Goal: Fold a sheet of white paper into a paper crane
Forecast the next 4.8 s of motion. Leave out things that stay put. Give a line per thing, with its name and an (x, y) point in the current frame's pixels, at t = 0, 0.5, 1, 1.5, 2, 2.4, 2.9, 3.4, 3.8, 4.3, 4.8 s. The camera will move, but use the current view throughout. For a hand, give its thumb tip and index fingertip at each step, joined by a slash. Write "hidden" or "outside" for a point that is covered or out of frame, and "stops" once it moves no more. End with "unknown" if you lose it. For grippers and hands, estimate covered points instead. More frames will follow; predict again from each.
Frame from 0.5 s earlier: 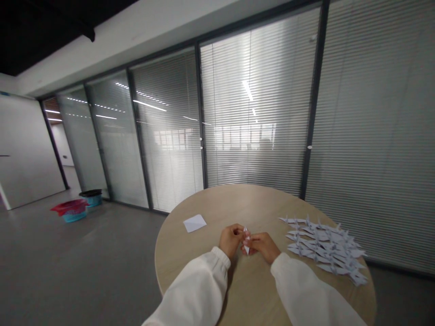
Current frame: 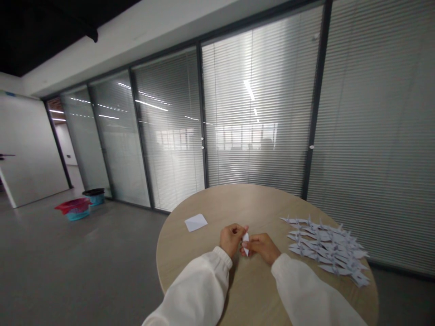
right hand: (243, 243)/(242, 250) (241, 249)/(239, 248) (240, 247)/(243, 250) (242, 243)/(242, 248) (248, 237)/(247, 233) (248, 242)/(244, 239) (250, 235)/(248, 236) (251, 231)/(251, 233) stops

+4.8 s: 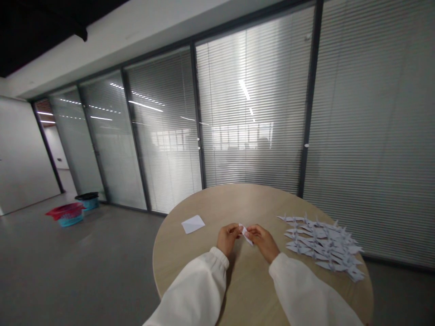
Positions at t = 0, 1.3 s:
right hand: (246, 233)/(246, 232) (246, 235)/(248, 246)

